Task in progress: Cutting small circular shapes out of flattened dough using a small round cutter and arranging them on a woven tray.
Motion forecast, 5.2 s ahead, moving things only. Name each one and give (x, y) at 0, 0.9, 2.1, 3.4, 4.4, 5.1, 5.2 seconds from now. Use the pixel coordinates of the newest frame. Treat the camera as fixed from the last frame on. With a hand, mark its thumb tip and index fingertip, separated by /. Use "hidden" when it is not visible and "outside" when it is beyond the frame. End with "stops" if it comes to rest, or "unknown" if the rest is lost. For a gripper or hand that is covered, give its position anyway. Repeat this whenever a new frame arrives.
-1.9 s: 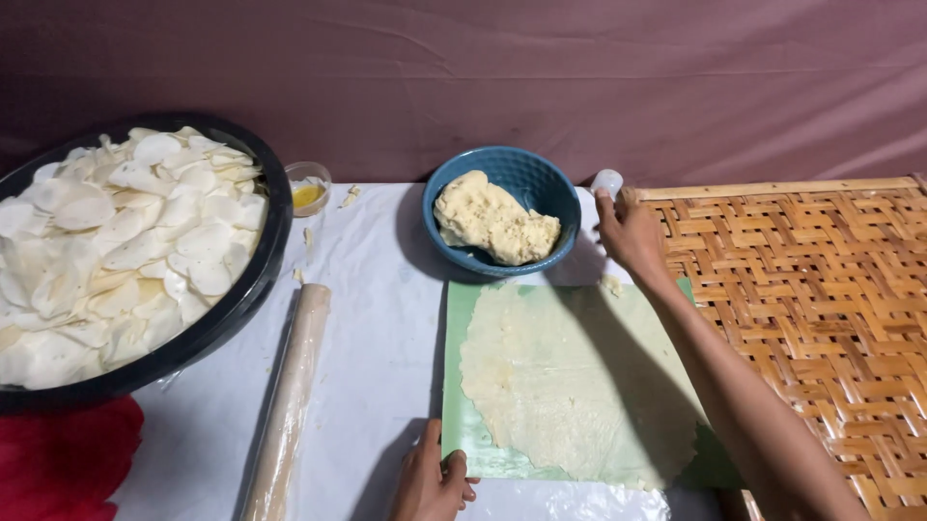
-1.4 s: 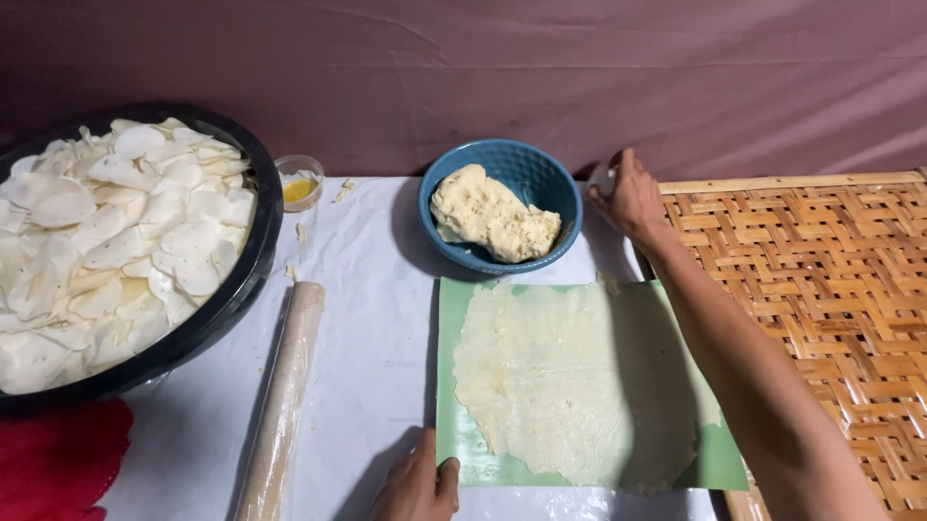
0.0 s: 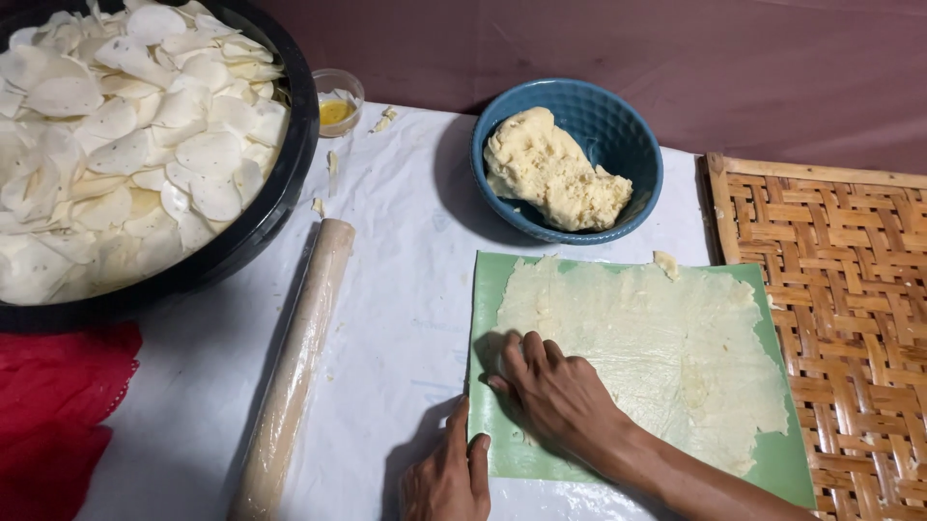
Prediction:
small translucent round cutter: (507, 360) (532, 404) (569, 432) (518, 326) (509, 325) (557, 311) (556, 317)
green sheet with flattened dough: (630, 369) (628, 370) (627, 372) (631, 376) (627, 398) (618, 396) (618, 395)
left hand: (481, 441)/(462, 395) (478, 438)/(462, 390) (475, 441)/(463, 395) (476, 435)/(465, 436) (478, 411)/(462, 420) (471, 407)/(458, 416) (469, 407)/(458, 415)
right hand: (493, 383)/(518, 343) (522, 423)/(547, 379) (564, 451)/(584, 404) (503, 340)/(527, 309) (500, 339)/(523, 307) (552, 319)/(563, 287) (546, 329)/(564, 300)

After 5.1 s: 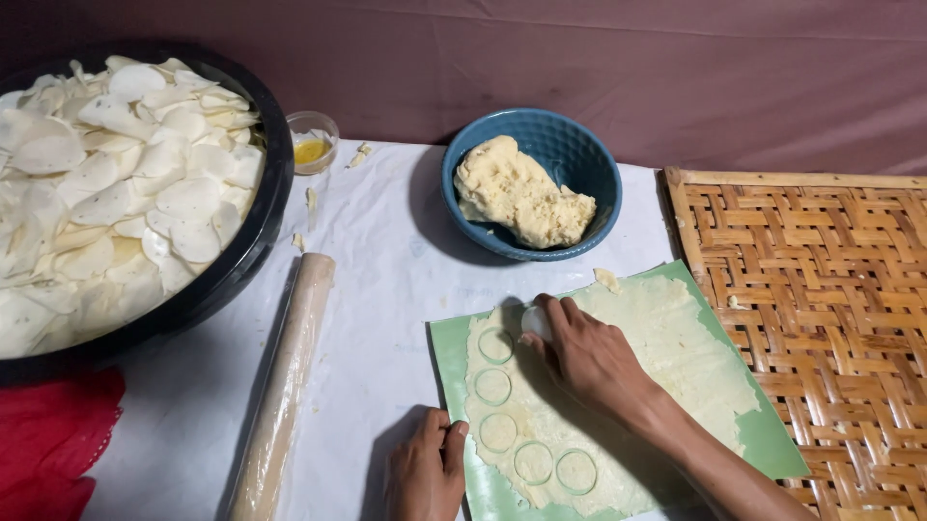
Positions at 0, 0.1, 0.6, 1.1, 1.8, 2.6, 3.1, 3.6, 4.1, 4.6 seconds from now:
small translucent round cutter: (536, 323) (535, 329) (530, 327) (540, 349) (530, 363) (535, 395) (529, 392) (551, 386) (567, 402) (562, 399)
left hand: (461, 424)/(449, 434) (460, 424)/(449, 433) (464, 421)/(452, 430) (464, 423)/(452, 434) (464, 423)/(452, 434) (467, 432)/(461, 428) (463, 438)/(461, 448) (463, 425)/(457, 431) (470, 452)/(459, 461) (468, 451)/(457, 466)
right hand: (532, 332)/(541, 301) (527, 341)/(543, 312) (517, 341)/(540, 312) (529, 363)/(540, 336) (517, 377)/(541, 347) (523, 415)/(544, 376) (519, 412)/(539, 370) (548, 398)/(563, 363) (567, 420)/(572, 372) (560, 417)/(573, 374)

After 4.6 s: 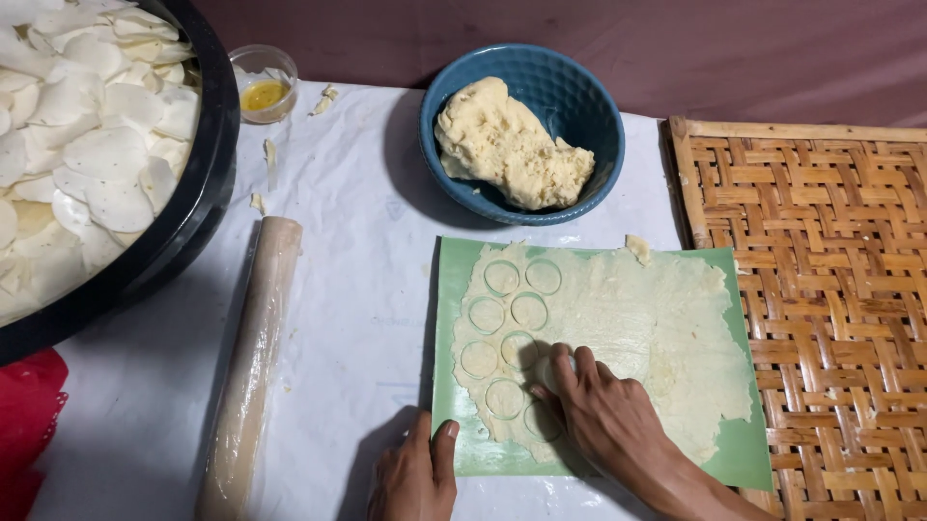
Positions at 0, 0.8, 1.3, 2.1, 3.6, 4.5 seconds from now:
small translucent round cutter: (550, 372) (586, 410) (576, 406) (600, 366) (617, 411) (593, 323)
green sheet with flattened dough: (592, 359) (601, 335) (604, 337) (605, 340) (600, 337) (607, 345)
left hand: (451, 425)/(439, 440) (465, 409)/(453, 388) (465, 407)/(463, 398) stops
right hand: (548, 391)/(563, 345) (576, 429)/(594, 375) (573, 425)/(591, 380) (588, 386)/(609, 342) (606, 430)/(633, 387) (600, 339)/(599, 292)

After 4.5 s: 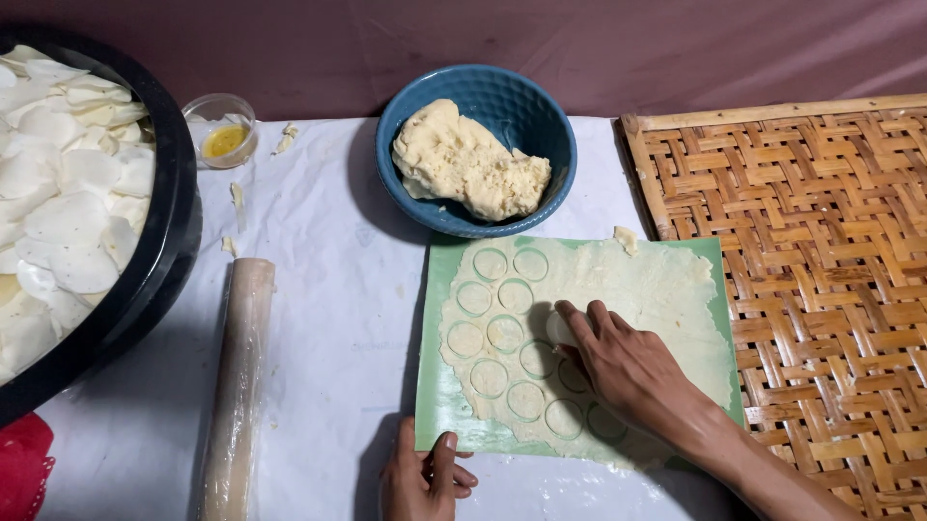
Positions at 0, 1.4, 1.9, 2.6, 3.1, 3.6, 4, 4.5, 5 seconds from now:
small translucent round cutter: (559, 329) (542, 295) (538, 295) (532, 296) (531, 294) (561, 318) (556, 316) (559, 316) (567, 345)
green sheet with flattened dough: (578, 347) (571, 347) (573, 347) (555, 386) (558, 383) (551, 382) (558, 378) (555, 381) (537, 361)
left hand: (451, 428)/(444, 416) (446, 434)/(442, 418) (448, 430)/(442, 418) (436, 465)/(426, 448) (426, 461)/(422, 449) (414, 445)/(414, 429) (420, 445)/(419, 433) (416, 446)/(416, 431) (409, 433)/(405, 420)
right hand: (567, 344)/(563, 298) (537, 307)/(553, 272) (532, 303)/(553, 275) (523, 307)/(538, 280) (520, 303)/(541, 275) (553, 329)/(567, 299) (549, 327)/(569, 305) (556, 323)/(568, 298) (557, 361)/(574, 326)

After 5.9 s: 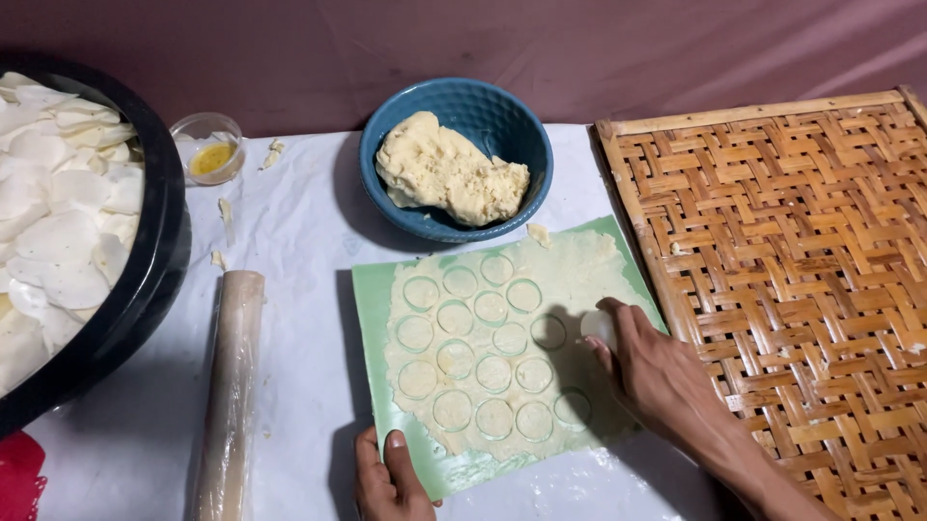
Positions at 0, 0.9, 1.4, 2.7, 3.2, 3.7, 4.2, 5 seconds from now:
small translucent round cutter: (598, 329) (567, 350) (625, 360) (614, 338) (606, 335) (579, 307) (577, 301) (558, 295)
left hand: (395, 431)/(400, 424) (398, 430)/(399, 424) (398, 428)/(398, 424) (394, 426)/(391, 423) (396, 427)/(393, 423) (392, 425)/(392, 419) (400, 423)/(396, 418) (386, 448)/(388, 440)
right hand: (596, 339)/(608, 305) (556, 361)/(576, 326) (624, 368)/(634, 341) (615, 347)/(626, 317) (596, 343)/(618, 335) (571, 317)/(587, 291) (563, 309)/(586, 294) (544, 303)/(567, 295)

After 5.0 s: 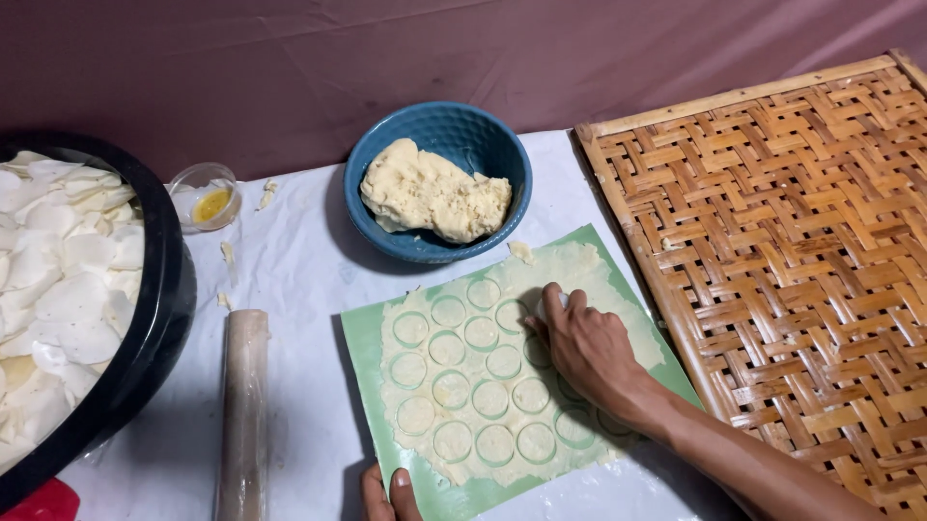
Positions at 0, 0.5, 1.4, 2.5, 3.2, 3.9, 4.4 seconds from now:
small translucent round cutter: (546, 307) (542, 294) (545, 253) (566, 258) (546, 272) (580, 299) (634, 287)
right hand: (532, 316)/(557, 306) (529, 305)/(545, 278) (533, 266)/(544, 230) (550, 262)/(578, 252) (529, 279)/(559, 269) (564, 308)/(595, 298) (626, 288)/(649, 279)

